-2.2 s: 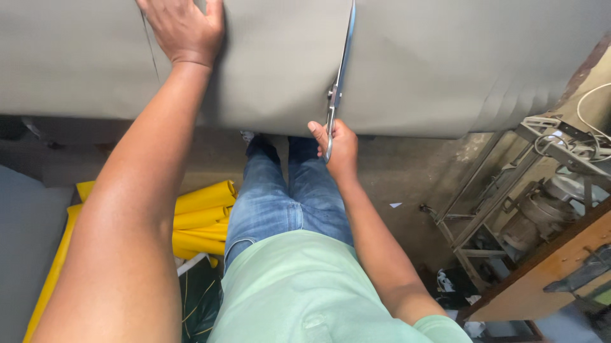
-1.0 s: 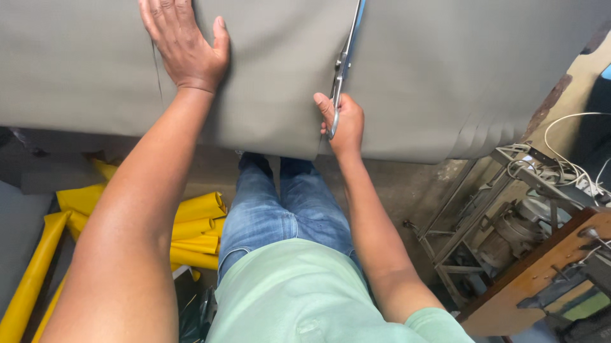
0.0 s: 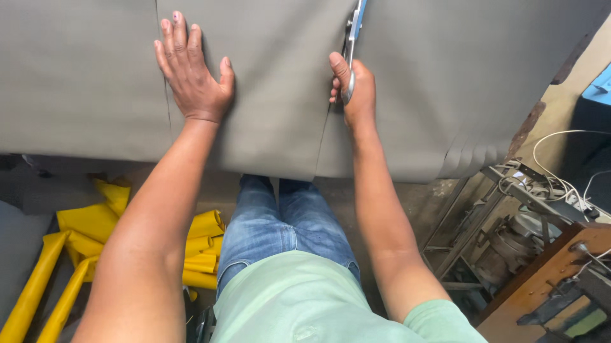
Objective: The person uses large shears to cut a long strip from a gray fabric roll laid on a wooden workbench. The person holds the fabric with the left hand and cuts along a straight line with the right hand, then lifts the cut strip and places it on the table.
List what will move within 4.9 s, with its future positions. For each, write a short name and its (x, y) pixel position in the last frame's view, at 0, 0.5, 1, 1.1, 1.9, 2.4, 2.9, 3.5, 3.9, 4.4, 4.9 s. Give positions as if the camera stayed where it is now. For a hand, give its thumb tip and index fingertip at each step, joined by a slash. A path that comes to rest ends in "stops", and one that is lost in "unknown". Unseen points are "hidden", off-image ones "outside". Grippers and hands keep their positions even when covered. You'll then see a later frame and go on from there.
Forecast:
large metal shears: (354, 30) (358, 11) outside outside outside outside outside outside outside outside outside
right hand: (332, 57)/(343, 81) (333, 40)/(346, 66) (334, 17)/(342, 45) (336, 6)/(344, 35) outside outside outside outside outside outside outside/(350, 22)

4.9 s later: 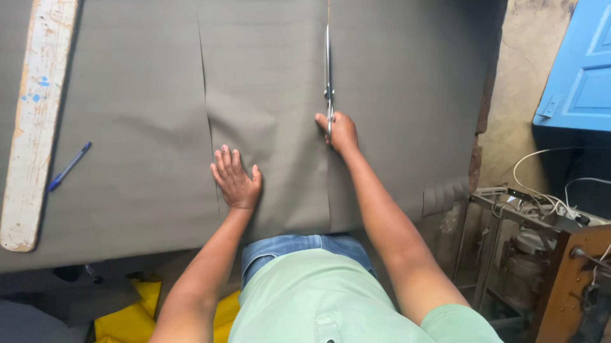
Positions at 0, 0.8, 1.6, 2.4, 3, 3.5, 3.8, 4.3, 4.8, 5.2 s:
large metal shears: (329, 91) (415, 241) (431, 228) (421, 214) (425, 200) (426, 197) (429, 188) (440, 192) (435, 184) (431, 173)
left hand: (255, 168)/(236, 151) (308, 203)/(298, 189) (376, 234)/(378, 211) (372, 231)/(377, 211) (373, 231)/(377, 211) (373, 231)/(377, 212) (371, 231)/(376, 211) (408, 219)/(414, 200) (433, 222)/(433, 196) (426, 223)/(428, 197)
right hand: (316, 117)/(327, 129) (404, 265)/(411, 268) (426, 252)/(429, 255) (409, 234)/(416, 242) (413, 218)/(418, 227) (414, 216)/(420, 225) (417, 206)/(423, 215) (430, 211)/(437, 220) (425, 205)/(428, 211) (422, 193)/(425, 200)

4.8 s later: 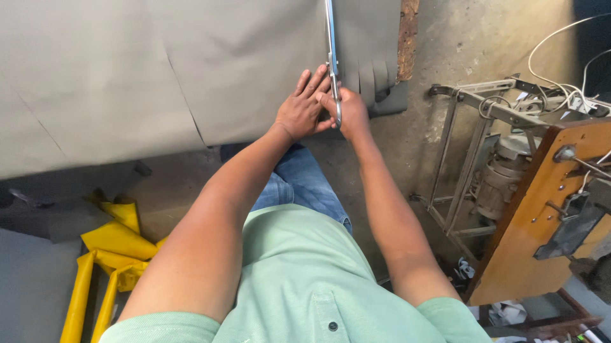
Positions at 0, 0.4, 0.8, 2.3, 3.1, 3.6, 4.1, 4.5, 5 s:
large metal shears: (333, 63) (331, 45) (331, 20) outside hidden hidden hidden outside (380, 84)
wide gray fabric panel: (250, 62) (250, 62) (250, 62) (250, 62) (250, 62) (250, 62) (250, 62) (250, 62) outside
left hand: (339, 121)/(339, 83) (337, 122)/(338, 86) (337, 123)/(336, 92) (332, 119)/(337, 83) (333, 118)/(337, 82) (337, 112)/(344, 78) (339, 114)/(345, 81) (338, 118)/(344, 79) (319, 121)/(309, 68)
right hand: (320, 96)/(327, 105) (318, 79)/(327, 89) (318, 56)/(329, 69) outside unknown

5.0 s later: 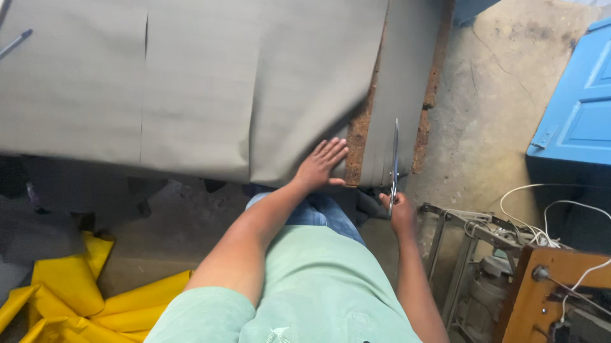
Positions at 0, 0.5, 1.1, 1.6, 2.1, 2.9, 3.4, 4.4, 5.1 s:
large metal shears: (394, 173) (391, 204) (368, 190) (357, 194) (392, 201) (374, 198) (365, 199) (362, 196) (365, 179)
wide gray fabric panel: (310, 86) (247, 82) (146, 72) (216, 132) stops
narrow gray fabric strip: (384, 91) (384, 91) (384, 91) (308, 70) (377, 138) (369, 149) (362, 155) stops
left hand: (345, 187)/(347, 149) (264, 130)/(246, 103) (152, 73)/(161, 79) (188, 74)/(193, 78) (347, 176)/(343, 173) (369, 166)/(364, 174) (357, 174)/(353, 181) stops
right hand: (381, 193)/(388, 201) (377, 222)/(382, 231) (357, 214)/(365, 220) (356, 207)/(364, 214) (376, 222)/(382, 231) (366, 219)/(367, 226) (355, 220)/(358, 226) (349, 215)/(357, 227) (352, 197)/(360, 209)

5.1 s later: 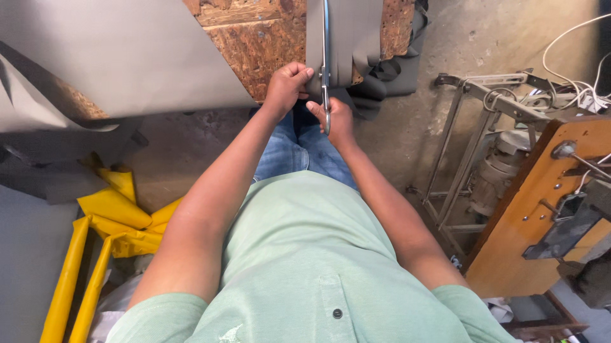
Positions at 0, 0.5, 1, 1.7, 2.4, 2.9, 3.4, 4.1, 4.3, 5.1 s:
large metal shears: (325, 74) (327, 46) (327, 31) (327, 4) outside outside outside outside outside outside
narrow gray fabric strip: (314, 40) (313, 38) (312, 35) (312, 29) (311, 32) (311, 31) (311, 26) (319, 7) stops
left hand: (312, 70)/(307, 77) (310, 71)/(309, 76) (311, 70)/(309, 75) (310, 71)/(305, 78) (310, 71)/(305, 77) (310, 71)/(305, 78) (327, 33)/outside (341, 62)/(340, 22) stops
right hand: (309, 103)/(324, 115) (310, 73)/(321, 87) (309, 62)/(322, 77) (307, 34)/(323, 51) outside/(321, 16) outside outside outside outside outside

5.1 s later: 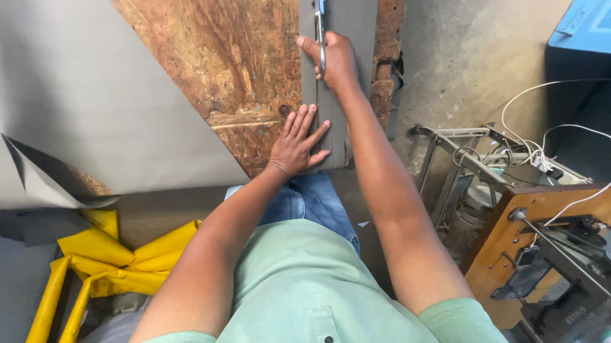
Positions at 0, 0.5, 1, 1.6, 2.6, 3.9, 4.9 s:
large metal shears: (319, 14) outside outside outside outside outside hidden
left hand: (328, 152)/(329, 123) (328, 150)/(328, 122) (328, 150)/(328, 121) (329, 150)/(328, 122) (329, 149)/(327, 120) (326, 144)/(327, 117) (317, 160)/(314, 143)
right hand: (298, 38)/(323, 53) (296, 3)/(322, 19) outside/(320, 1) outside outside outside (348, 238)/(366, 242)

